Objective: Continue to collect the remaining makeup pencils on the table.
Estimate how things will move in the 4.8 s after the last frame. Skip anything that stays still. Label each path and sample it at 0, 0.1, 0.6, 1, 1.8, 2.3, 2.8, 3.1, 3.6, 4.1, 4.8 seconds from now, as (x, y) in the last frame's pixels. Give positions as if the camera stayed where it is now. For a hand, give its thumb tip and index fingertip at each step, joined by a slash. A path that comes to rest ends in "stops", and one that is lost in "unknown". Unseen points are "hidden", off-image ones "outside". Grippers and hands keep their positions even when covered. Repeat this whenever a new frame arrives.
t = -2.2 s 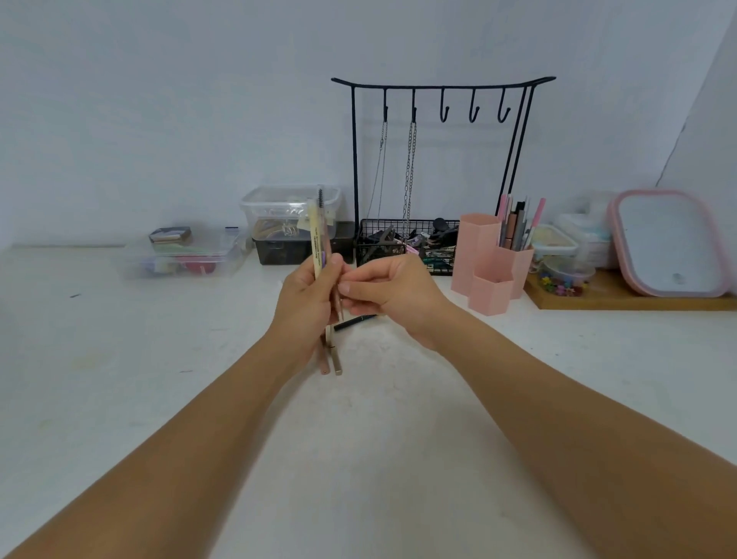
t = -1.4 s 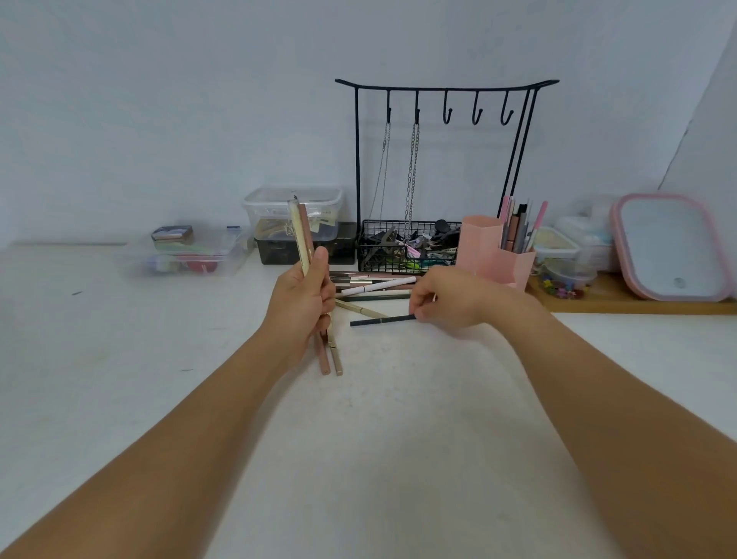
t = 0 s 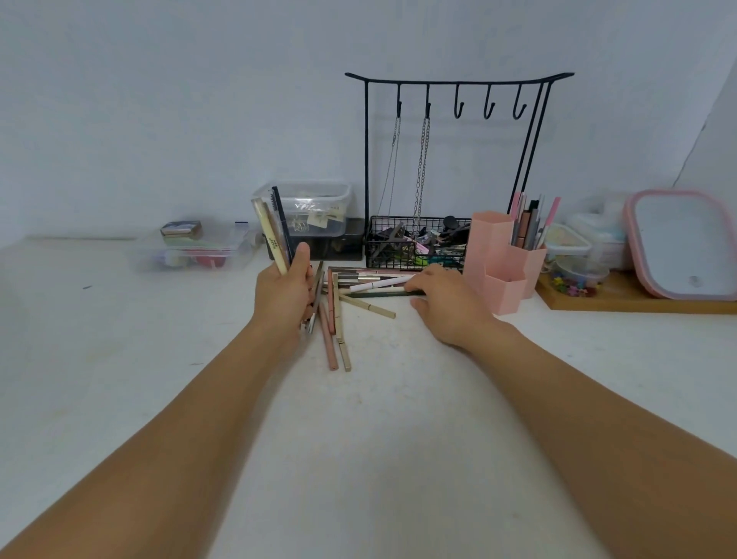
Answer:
bunch of makeup pencils: (281, 244) (285, 245) (303, 247) (321, 250) (332, 257) (347, 261) (306, 249) (308, 248) (291, 245) (318, 245) (314, 243)
navy makeup pencil: (286, 231) (289, 231) (305, 229) (329, 234) (341, 245) (360, 245) (314, 229) (312, 227) hidden hidden hidden
dark green makeup pencil: (389, 294) (390, 294) (393, 260) (374, 245) (369, 255) (388, 258) (322, 233) (325, 260) hidden hidden hidden
white makeup pencil: (380, 284) (380, 284) (380, 284) (380, 284) (380, 284) (380, 284) (380, 284) (380, 284) (381, 284) (367, 225) (315, 232)
left hand: (303, 245)/(307, 275) (307, 245)/(304, 278) (334, 243)/(326, 277) (351, 253)/(362, 280) (359, 264)/(370, 284) (371, 276)/(383, 287) (346, 247)/(355, 253) (325, 243)/(334, 271) (313, 238)/(318, 272) (350, 243)/(345, 270) (344, 254)/(348, 263)
right hand: (413, 296)/(405, 288) (415, 295)/(411, 292) (403, 273)/(400, 280) (370, 266)/(368, 271) (363, 271)/(368, 273) (401, 239)/(396, 244) (362, 271)/(357, 272) (383, 287)/(378, 283) (393, 281)/(389, 283) (363, 236)/(365, 235) (381, 253)/(382, 249)

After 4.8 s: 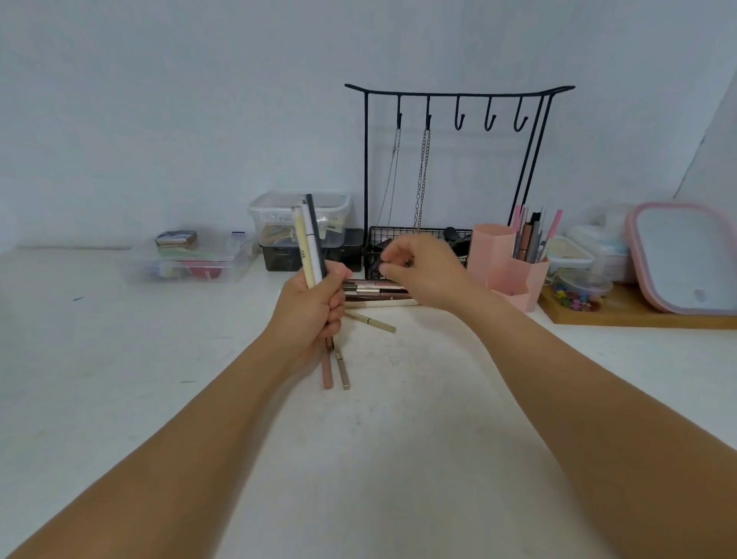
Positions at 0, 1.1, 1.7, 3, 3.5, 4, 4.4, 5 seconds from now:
bunch of makeup pencils: (312, 256) (297, 256) (328, 259) (288, 255) (298, 256) (280, 254) (286, 256) (317, 258)
white makeup pencil: (313, 246) (299, 250) (326, 250) hidden hidden hidden hidden hidden
cream makeup pencil with tan cap: (386, 303) (401, 246) (338, 246) (291, 236) (284, 237) (271, 238) (283, 242) (307, 240)
dark makeup pencil with metallic cap: hidden (360, 298) hidden (329, 209) (306, 249) hidden hidden hidden
dusty pink makeup pencil: hidden (400, 298) (400, 298) hidden hidden (394, 296) (393, 265) (358, 253)
left hand: (343, 267)/(347, 276) (323, 262)/(335, 273) (365, 269)/(338, 291) (322, 242)/(314, 284) (342, 262)/(344, 285) (318, 261)/(309, 287) (327, 262)/(322, 293) (353, 258)/(361, 290)
right hand: (381, 266)/(382, 262) (434, 222)/(423, 215) (363, 227)/(363, 213) (346, 256)/(358, 251) (319, 316)/(338, 297) (410, 297)/(407, 291) (400, 276)/(402, 283) (357, 261)/(359, 256)

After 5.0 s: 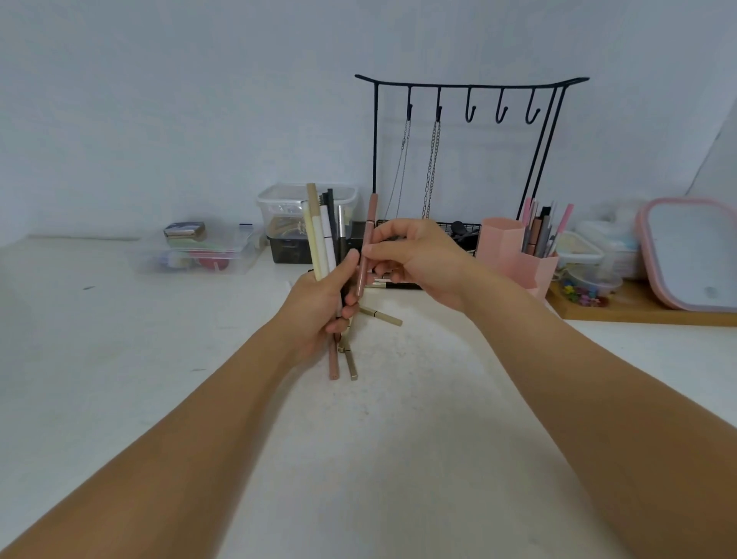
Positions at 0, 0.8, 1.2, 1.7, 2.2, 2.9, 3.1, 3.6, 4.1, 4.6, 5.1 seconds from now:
bunch of makeup pencils: (326, 249) (301, 250) (303, 250) (322, 250) (325, 257) (263, 239) (265, 247) (301, 242) (323, 248) (304, 248) (308, 249)
cream makeup pencil with tan cap: (318, 231) (298, 233) (298, 234) (310, 228) (320, 235) hidden hidden hidden hidden hidden hidden
dusty pink makeup pencil: (367, 244) (313, 242) (315, 241) (332, 243) hidden hidden hidden hidden hidden hidden hidden
black makeup pencil with gold cap: (397, 285) (403, 289) (403, 255) (354, 226) (340, 262) (276, 233) (275, 240) hidden hidden hidden hidden
white makeup pencil with grey cap: hidden (381, 281) (381, 281) hidden hidden (381, 283) (394, 288) (372, 231) (336, 253) (311, 244) hidden
dusty pink makeup pencil: hidden hidden hidden hidden hidden (385, 278) (385, 278) (385, 278) (385, 278) (385, 278) (398, 285)
left hand: (362, 250)/(370, 282) (341, 261)/(344, 267) (341, 245)/(330, 282) (361, 249)/(371, 274) (368, 289)/(362, 286) (306, 241)/(295, 266) (305, 250)/(297, 277) (343, 245)/(343, 269) (355, 242)/(360, 283) (340, 265)/(341, 283) (347, 261)/(335, 275)
right hand: (366, 252)/(367, 248) (422, 290)/(421, 288) (410, 263)/(414, 267) (353, 251)/(356, 246) (344, 281)/(350, 280) (405, 294)/(407, 292) (412, 292)/(413, 298) (372, 261)/(373, 262) (346, 279)/(350, 280) (384, 266)/(386, 265) (422, 291)/(422, 297)

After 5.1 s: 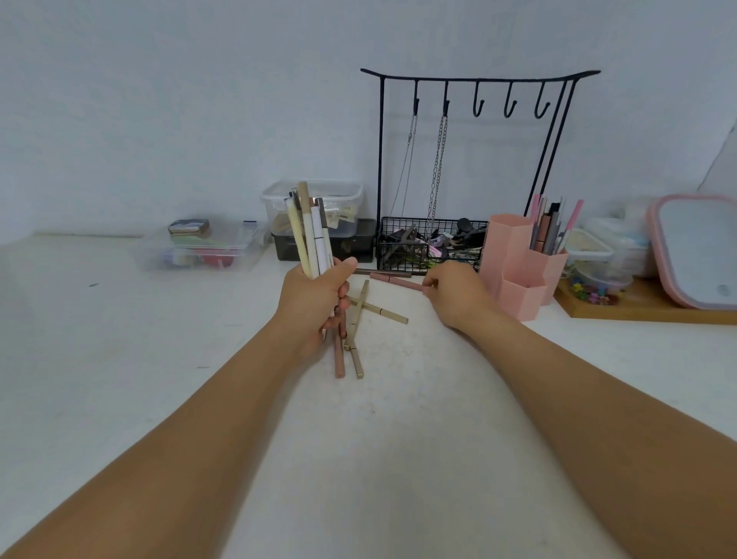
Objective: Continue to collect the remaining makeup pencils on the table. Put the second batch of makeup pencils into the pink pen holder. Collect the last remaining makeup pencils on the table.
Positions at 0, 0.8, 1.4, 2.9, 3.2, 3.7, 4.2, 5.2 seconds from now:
pink pen holder: (521, 266) (521, 266) (521, 266) (485, 285) (489, 285) (483, 287) (478, 289) (484, 265)
bunch of makeup pencils: (313, 246) (326, 246) (418, 269) (572, 222) (543, 168) (471, 201) (462, 225) (478, 213)
dusty pink makeup pencil: (403, 282) (347, 252) hidden hidden hidden hidden hidden hidden
left hand: (352, 259)/(340, 272) (375, 259)/(367, 272) (418, 304)/(433, 288) (484, 273)/(429, 213) (486, 264)/(461, 233) (483, 268)/(460, 238) (478, 269)/(459, 234) (399, 256)/(391, 251)
right hand: (428, 289)/(428, 295) (352, 296)/(350, 292) (360, 282)/(367, 277) (531, 222)/(531, 235) (506, 137)/(510, 157) (444, 207)/(456, 219) (430, 226)/(448, 207) (483, 281)/(492, 263)

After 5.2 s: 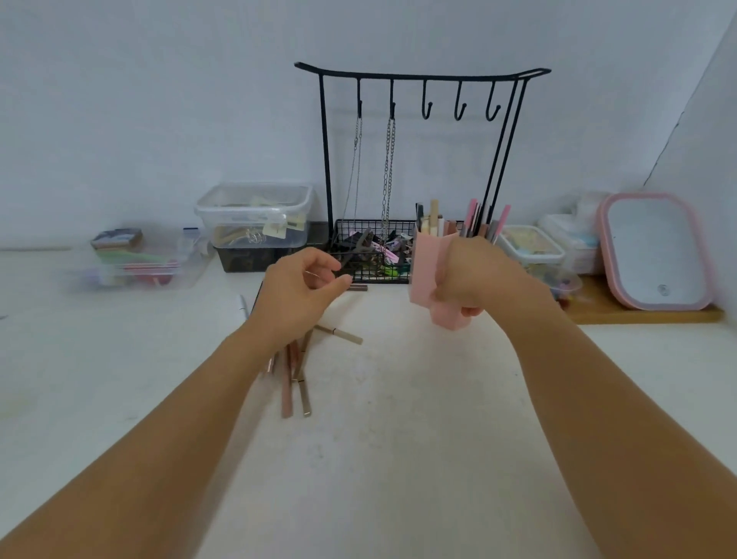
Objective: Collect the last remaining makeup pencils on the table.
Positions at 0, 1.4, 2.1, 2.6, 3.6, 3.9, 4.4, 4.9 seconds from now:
dark brown makeup pencil: (351, 287) (296, 260) (260, 264) (232, 267) (257, 274) (263, 268) (231, 253) (193, 268)
thick rose makeup pencil: (286, 380) (286, 380) (286, 380) (312, 368) (281, 287) (293, 298) (238, 267) (199, 268)
thin silver makeup pencil: hidden (244, 328) (244, 328) (244, 328) (244, 328) (244, 328) (244, 328) (268, 319)
left hand: (349, 274)/(341, 268) (256, 262)/(261, 267) (216, 271)/(216, 298) (240, 273)/(241, 303) (245, 254)/(279, 283) (275, 276)/(290, 283) (258, 256)/(266, 281) (208, 272)/(220, 289)
right hand: (438, 294)/(448, 273) (333, 280)/(324, 282) (263, 365)/(275, 338) (298, 352)/(312, 349) (288, 293)/(282, 291) (293, 300)/(287, 301) (295, 281)/(286, 291) (301, 334)/(305, 336)

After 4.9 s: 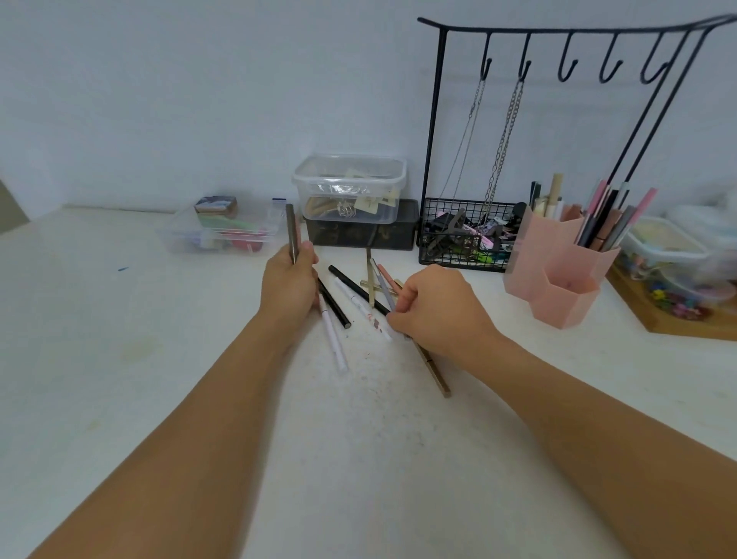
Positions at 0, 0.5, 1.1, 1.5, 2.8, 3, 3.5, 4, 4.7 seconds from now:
dark brown makeup pencil: (291, 236) (314, 234) (287, 231) (305, 237) (277, 232) (281, 232) (286, 231) (307, 237) (276, 231)
thin silver makeup pencil: (387, 294) (383, 245) (339, 232) (315, 225) (271, 219) (278, 217) (288, 216) (280, 216) (267, 216)
white makeup pencil with printed label: (364, 309) (364, 309) (357, 298) hidden (294, 265) hidden hidden hidden hidden
white makeup pencil: (332, 334) (332, 334) (332, 334) (332, 334) (332, 334) (309, 340) (355, 309) (376, 290) (305, 256)
left hand: (303, 241)/(314, 260) (337, 233)/(344, 258) (318, 233)/(322, 263) (329, 245)/(320, 267) (307, 225)/(308, 261) (313, 229)/(303, 262) (327, 247)/(309, 268) (341, 231)/(340, 275) (314, 229)/(318, 259)
right hand: (392, 314)/(396, 316) (397, 271)/(395, 281) (371, 305)/(362, 287) (380, 305)/(397, 311) (334, 340)/(313, 326) (327, 337)/(322, 330) (357, 322)/(360, 328) (373, 292)/(384, 315) (369, 302)/(362, 280)

